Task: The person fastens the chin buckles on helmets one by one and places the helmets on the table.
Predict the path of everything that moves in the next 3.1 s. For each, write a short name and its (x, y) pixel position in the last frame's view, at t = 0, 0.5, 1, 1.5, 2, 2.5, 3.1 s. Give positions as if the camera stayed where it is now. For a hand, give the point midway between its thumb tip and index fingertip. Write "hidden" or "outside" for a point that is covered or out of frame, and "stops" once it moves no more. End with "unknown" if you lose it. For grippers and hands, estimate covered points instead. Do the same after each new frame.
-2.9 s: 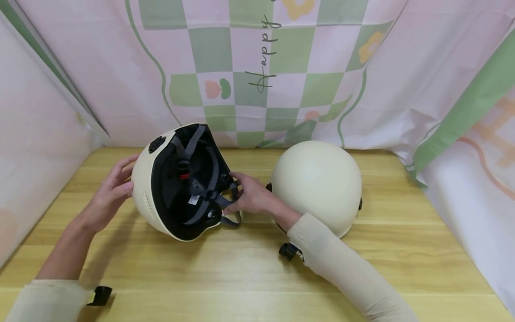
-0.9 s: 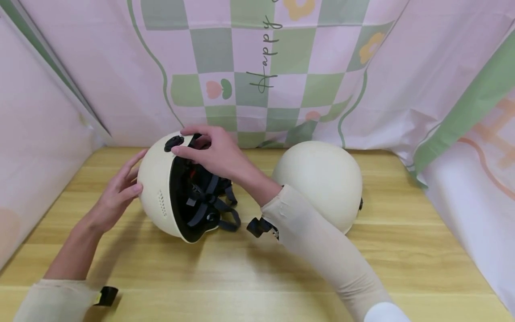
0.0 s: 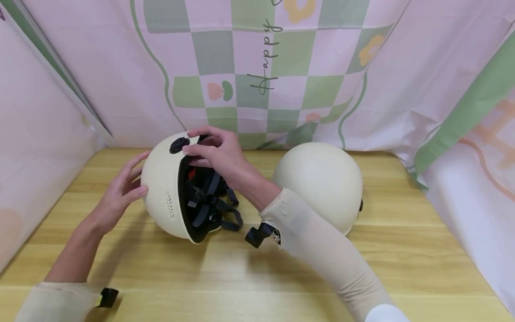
cream helmet with black lining: (185, 186) (185, 183) (192, 180) (193, 184) (196, 188) (199, 192) (200, 192)
left hand: (159, 168) (157, 170) (163, 179) (163, 178) (167, 178) (173, 180) (176, 179)
right hand: (196, 142) (220, 140) (245, 148) (251, 164) (250, 171) (248, 175) (239, 174)

